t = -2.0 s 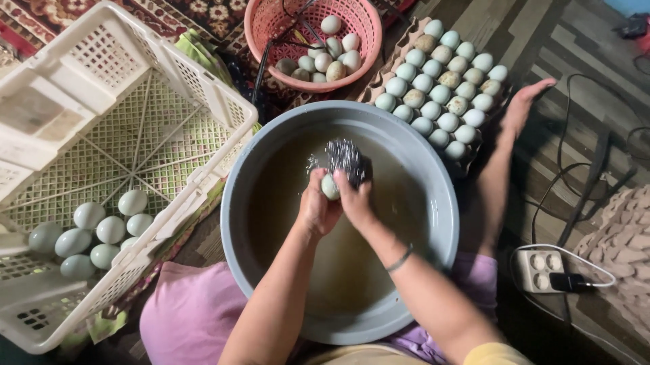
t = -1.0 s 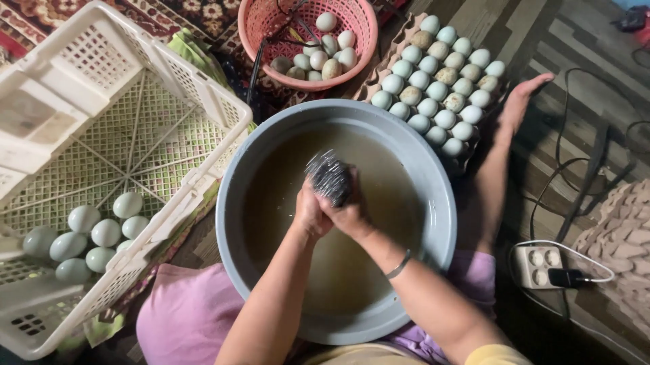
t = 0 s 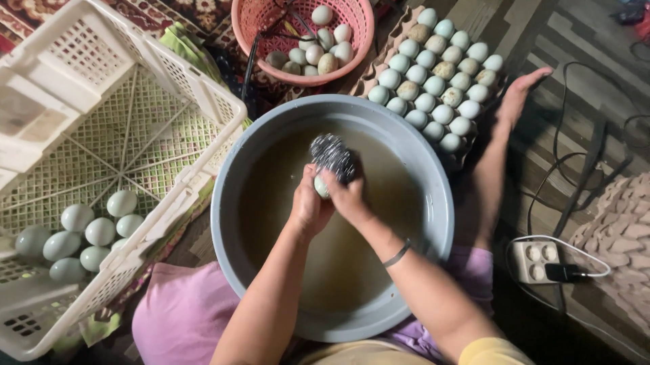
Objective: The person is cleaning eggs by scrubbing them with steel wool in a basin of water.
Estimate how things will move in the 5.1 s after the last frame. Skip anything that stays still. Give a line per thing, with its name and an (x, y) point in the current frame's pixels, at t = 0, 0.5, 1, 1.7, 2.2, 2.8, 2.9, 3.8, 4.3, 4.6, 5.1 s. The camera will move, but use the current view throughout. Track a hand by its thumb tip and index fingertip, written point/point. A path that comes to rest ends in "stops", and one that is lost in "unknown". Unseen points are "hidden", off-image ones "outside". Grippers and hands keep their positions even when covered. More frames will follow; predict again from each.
steel wool scrubber: (332, 157) (349, 153) (326, 173) (335, 153) (345, 168) (328, 171) (337, 158) (334, 159) (325, 179) (328, 177) (344, 156)
left hand: (314, 165)/(332, 170) (304, 157)/(311, 167) (310, 170)/(321, 174) (315, 170)/(322, 174) (308, 161)/(319, 162) (313, 165)/(327, 168) (312, 161)/(331, 166) (311, 156)/(332, 165) (314, 169)/(320, 172) (314, 167)/(325, 172) (311, 168)/(323, 168)
right hand: (326, 169)/(337, 158) (334, 160)/(360, 150) (321, 174)/(330, 168) (326, 162)/(334, 157) (341, 169)/(349, 161) (328, 171)/(352, 150) (327, 168)/(346, 148) (325, 170)/(341, 153) (322, 178)/(344, 162) (322, 180)/(338, 164) (328, 165)/(344, 148)

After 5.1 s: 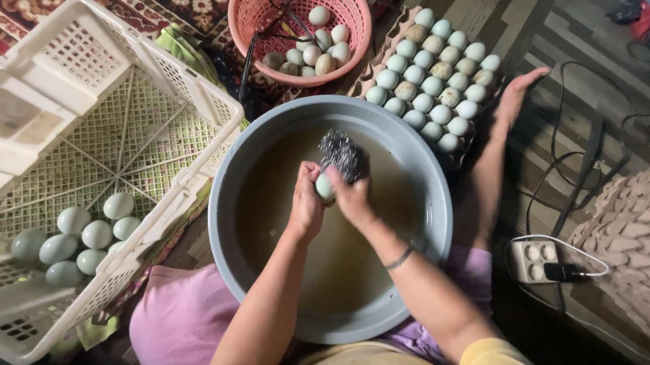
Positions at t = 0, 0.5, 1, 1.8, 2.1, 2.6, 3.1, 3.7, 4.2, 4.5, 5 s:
steel wool scrubber: (342, 156) (343, 166) (340, 151) (324, 174) (327, 173) (347, 146) (335, 163) (355, 154) (335, 165) (333, 167) (346, 149)
pale blue-green egg: (325, 186) (318, 175) (325, 181) hidden hidden (326, 178) (321, 181) (323, 173) (325, 175) stops
left hand: (309, 168)/(320, 168) (306, 160)/(318, 168) (308, 164)/(324, 165) (315, 164)/(331, 165) (313, 162)/(328, 164) (308, 164)/(323, 163) (311, 167)/(328, 168) (304, 156)/(313, 168) (306, 168)/(321, 169) stops
right hand: (325, 166)/(342, 149) (338, 171)/(352, 152) (325, 163)/(347, 150) (315, 184)/(339, 160) (319, 180)/(340, 164) (335, 155)/(344, 150) (322, 175)/(343, 159) (339, 162)/(358, 152) (323, 168)/(344, 155) (326, 168)/(342, 158) (331, 152)/(343, 153)

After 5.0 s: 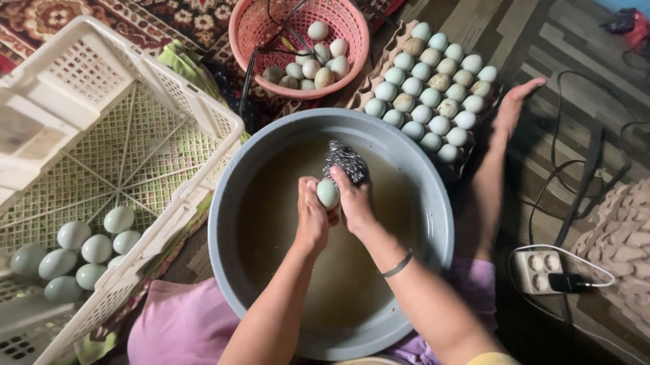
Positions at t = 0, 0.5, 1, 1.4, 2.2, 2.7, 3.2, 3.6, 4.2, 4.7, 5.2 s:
steel wool scrubber: (345, 163) (338, 173) (347, 174) (336, 164) (323, 184) (342, 168) (334, 171) (340, 177) (329, 179) (335, 163) (329, 169)
left hand: (306, 184)/(323, 186) (312, 182)/(328, 185) (311, 177)/(328, 186) (311, 176)/(324, 180) (312, 183)/(326, 189) (313, 182)/(327, 188) (306, 187)/(326, 187) (307, 174)/(329, 184) (308, 181)/(325, 182) (304, 182)/(324, 184) (310, 175)/(322, 173)
right hand: (329, 166)/(342, 167) (327, 178)/(342, 173) (351, 156)/(351, 163) (317, 175)/(340, 166) (318, 190)/(338, 175) (327, 175)/(336, 171) (320, 178)/(339, 169) (333, 189)/(348, 165) (324, 181)/(346, 168) (327, 169)/(331, 170) (317, 181)/(332, 172)

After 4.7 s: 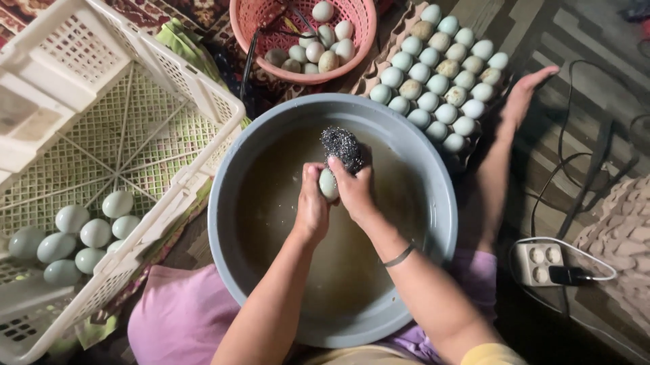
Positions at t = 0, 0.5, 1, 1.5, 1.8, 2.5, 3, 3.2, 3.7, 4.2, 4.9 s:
steel wool scrubber: (341, 149) (335, 155) (325, 167) (349, 146) (345, 160) (335, 157) (352, 166) (349, 158) (326, 167) (333, 154) (324, 157)
pale blue-green egg: (328, 184) (323, 183) (326, 184) (328, 185) (320, 176) (320, 183) (324, 182) (313, 185) (321, 184) (325, 186) hidden
left hand: (309, 168)/(329, 171) (315, 160)/(327, 159) (311, 163)/(325, 165) (312, 164)/(333, 170) (302, 157)/(331, 163) (315, 160)/(332, 167) (315, 169)/(315, 170) (295, 166)/(313, 169) (306, 169)/(329, 174) (304, 165)/(328, 169) (301, 164)/(323, 168)
right hand: (332, 155)/(337, 156) (322, 167)/(337, 158) (325, 160)/(333, 162) (340, 152)/(352, 146) (340, 169)/(352, 154) (321, 165)/(344, 157) (356, 179)/(358, 153) (340, 167)/(357, 153) (324, 172)/(348, 156) (320, 169)/(336, 158) (316, 172)/(334, 155)

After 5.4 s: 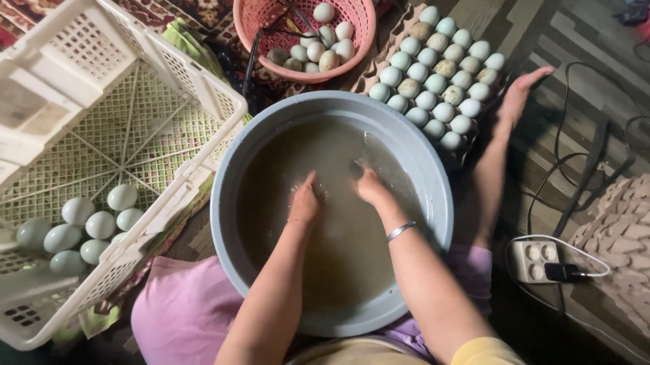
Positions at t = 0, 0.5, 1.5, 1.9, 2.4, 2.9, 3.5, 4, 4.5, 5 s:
steel wool scrubber: (356, 168) (354, 173) (350, 184) (352, 183) (342, 171) (331, 174) (329, 169) (346, 143) (338, 155) (330, 160)
left hand: (326, 195)/(315, 171) (321, 203)/(323, 188) (160, 142)/(141, 122) (169, 180)/(154, 161) (252, 138)/(238, 124) (328, 161)/(338, 175) (317, 152)/(331, 162) (325, 157)/(333, 164) (322, 161)/(331, 165) (324, 152)/(330, 159)
right hand: (355, 181)/(360, 159) (351, 173)/(348, 177) (357, 200)/(352, 175) (359, 198)/(351, 175) (342, 188)/(344, 170) (322, 187)/(340, 166) (325, 176)/(347, 161) (332, 154)/(351, 141) (324, 166)/(343, 154) (319, 169)/(339, 153)

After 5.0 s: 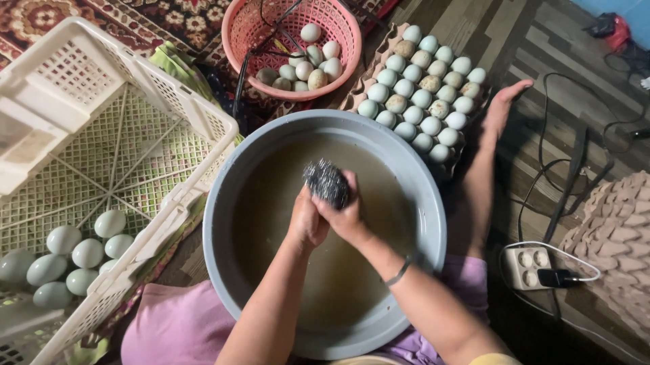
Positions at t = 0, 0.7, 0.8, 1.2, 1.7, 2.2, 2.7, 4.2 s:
steel wool scrubber: (327, 184) (336, 167) (324, 181) (339, 173) (332, 174) (321, 185) (340, 164) (322, 183)
left hand: (320, 175)/(326, 181) (317, 177)/(328, 185) (314, 174)/(328, 185) (304, 175)/(326, 178) (311, 175)/(324, 180) (310, 175)/(318, 180) (315, 177)/(321, 181) (314, 179)/(321, 181)
right hand: (316, 193)/(335, 176) (323, 182)/(338, 169) (315, 190)/(332, 175) (336, 171)/(356, 159) (316, 186)/(335, 174) (312, 186)/(327, 179) (323, 175)/(340, 162) (312, 194)/(332, 180)

